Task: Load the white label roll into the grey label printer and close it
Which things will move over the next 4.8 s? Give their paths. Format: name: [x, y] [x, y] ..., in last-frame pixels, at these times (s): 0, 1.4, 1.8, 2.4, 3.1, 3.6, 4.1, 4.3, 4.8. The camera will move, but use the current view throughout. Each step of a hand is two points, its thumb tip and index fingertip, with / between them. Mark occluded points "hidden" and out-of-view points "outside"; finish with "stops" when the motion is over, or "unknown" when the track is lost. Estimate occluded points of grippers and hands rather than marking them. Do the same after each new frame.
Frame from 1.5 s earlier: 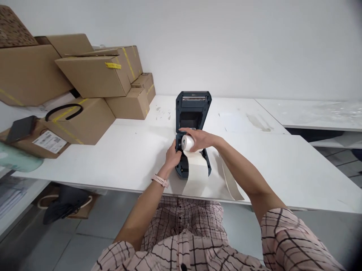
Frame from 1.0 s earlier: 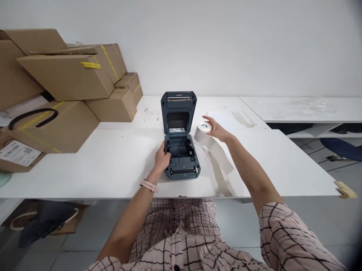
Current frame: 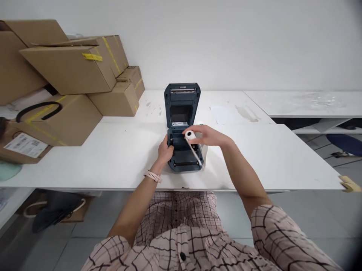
small narrow white label roll: [191, 136] [180, 145] [181, 146] stops
left hand: [173, 148]/[172, 133] [174, 147]/[174, 135] [177, 145]/[174, 134] [177, 145]/[172, 134] [185, 175]/[189, 188] [194, 179]/[192, 185] [197, 182]/[195, 184] [199, 183]/[195, 186] [199, 185]/[195, 188]
right hand: [190, 142]/[184, 135] [190, 172]/[181, 165] [190, 173]/[180, 166] [191, 174]/[182, 169] [199, 177]/[197, 182] [196, 174]/[196, 181] [193, 176]/[195, 181] [194, 173]/[195, 181] [193, 170]/[199, 181]

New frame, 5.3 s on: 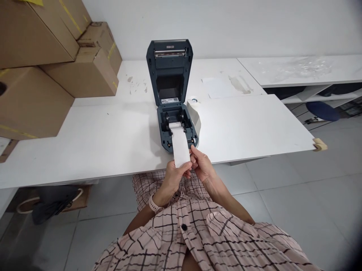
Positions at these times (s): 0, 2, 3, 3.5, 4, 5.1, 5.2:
grey label printer: [172, 106] [172, 106] [173, 106] [175, 123] stops
left hand: [194, 162]/[190, 166] [194, 162]/[191, 167] [141, 149]/[145, 163] [172, 129]/[159, 118] [171, 136]/[159, 127] [186, 157]/[185, 163] [177, 155]/[177, 169]
right hand: [190, 145]/[195, 160] [194, 153]/[186, 145] [210, 40]/[180, 45] [191, 137]/[180, 126] [194, 135]/[183, 123] [181, 137]/[176, 132] [182, 140]/[177, 133]

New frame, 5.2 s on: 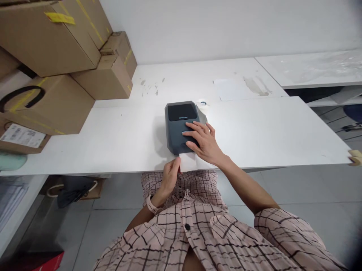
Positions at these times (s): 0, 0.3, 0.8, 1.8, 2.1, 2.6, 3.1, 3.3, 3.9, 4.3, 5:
grey label printer: [183, 127] [185, 122] [182, 110] stops
large wide white label roll: [202, 106] [202, 106] [202, 106] [202, 106] [202, 106] [202, 106] [202, 106] [204, 107] [181, 119] [178, 123] [180, 125]
small narrow white label roll: [182, 129] [182, 129] [182, 129] [182, 127] [182, 129] [233, 127] [222, 126] stops
left hand: [181, 158]/[181, 172] [165, 136]/[163, 130] [178, 129]/[167, 118] [175, 130]/[166, 114] [174, 130]/[166, 115] [175, 129]/[168, 116] [176, 129]/[168, 115] [175, 130]/[167, 115] [173, 132]/[165, 116] [173, 131]/[166, 117] [172, 131]/[162, 117]
right hand: [187, 144]/[182, 137] [212, 125]/[203, 105] unknown

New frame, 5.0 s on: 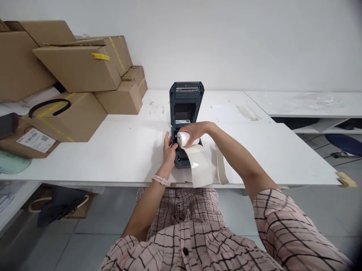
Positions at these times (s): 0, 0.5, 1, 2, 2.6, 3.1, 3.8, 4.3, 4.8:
grey label printer: [186, 125] [186, 124] [186, 124] [186, 126] [185, 126] [186, 126] [189, 140] stops
left hand: [177, 144]/[168, 131] [177, 144]/[167, 132] [175, 144]/[162, 132] [176, 143]/[168, 133] [176, 142]/[169, 134] [173, 148]/[171, 144] [180, 144]/[169, 138] [180, 149]/[171, 141] [179, 165]/[179, 174]
right hand: [188, 148]/[182, 138] [187, 148]/[182, 137] [187, 148]/[183, 137] [185, 169]/[179, 151] [181, 177]/[177, 150] [207, 79]/[196, 80] [202, 146]/[203, 133] [200, 150]/[204, 139] [201, 149]/[203, 139]

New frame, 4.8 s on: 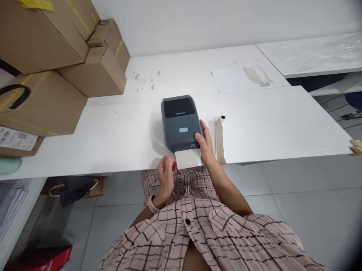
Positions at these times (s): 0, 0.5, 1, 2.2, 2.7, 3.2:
grey label printer: [182, 123] [180, 124] [181, 126] [177, 105] [178, 101] [179, 101]
left hand: [172, 154]/[174, 161] [179, 160]/[179, 171] [174, 143]/[162, 129] [173, 125]/[162, 109] [170, 127]/[169, 115] [170, 128]/[171, 112]
right hand: [196, 133]/[200, 119] [190, 138]/[184, 123] [202, 134]/[201, 121] [182, 57]/[195, 39] [176, 118]/[168, 105] [184, 128]/[163, 105]

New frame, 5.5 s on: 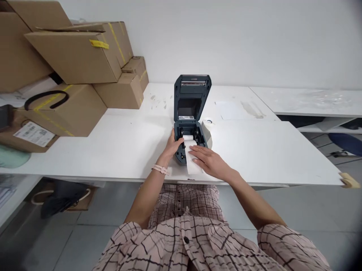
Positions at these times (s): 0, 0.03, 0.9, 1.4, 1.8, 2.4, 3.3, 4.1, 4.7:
grey label printer: [189, 123] [189, 123] [189, 123] [189, 124] [191, 125] [197, 135] stops
left hand: [185, 137]/[179, 126] [185, 137]/[179, 126] [185, 138]/[181, 128] [186, 135]/[179, 130] [196, 156]/[173, 138] [168, 139]/[158, 132] [188, 143]/[181, 133] [197, 169]/[193, 181] [181, 149]/[176, 136]
right hand: [194, 160]/[187, 154] [194, 161]/[187, 154] [195, 162]/[188, 155] [215, 128]/[210, 122] [215, 76]/[216, 68] [215, 129]/[202, 123] [204, 147]/[210, 133] [195, 154]/[193, 143] [209, 151]/[210, 133]

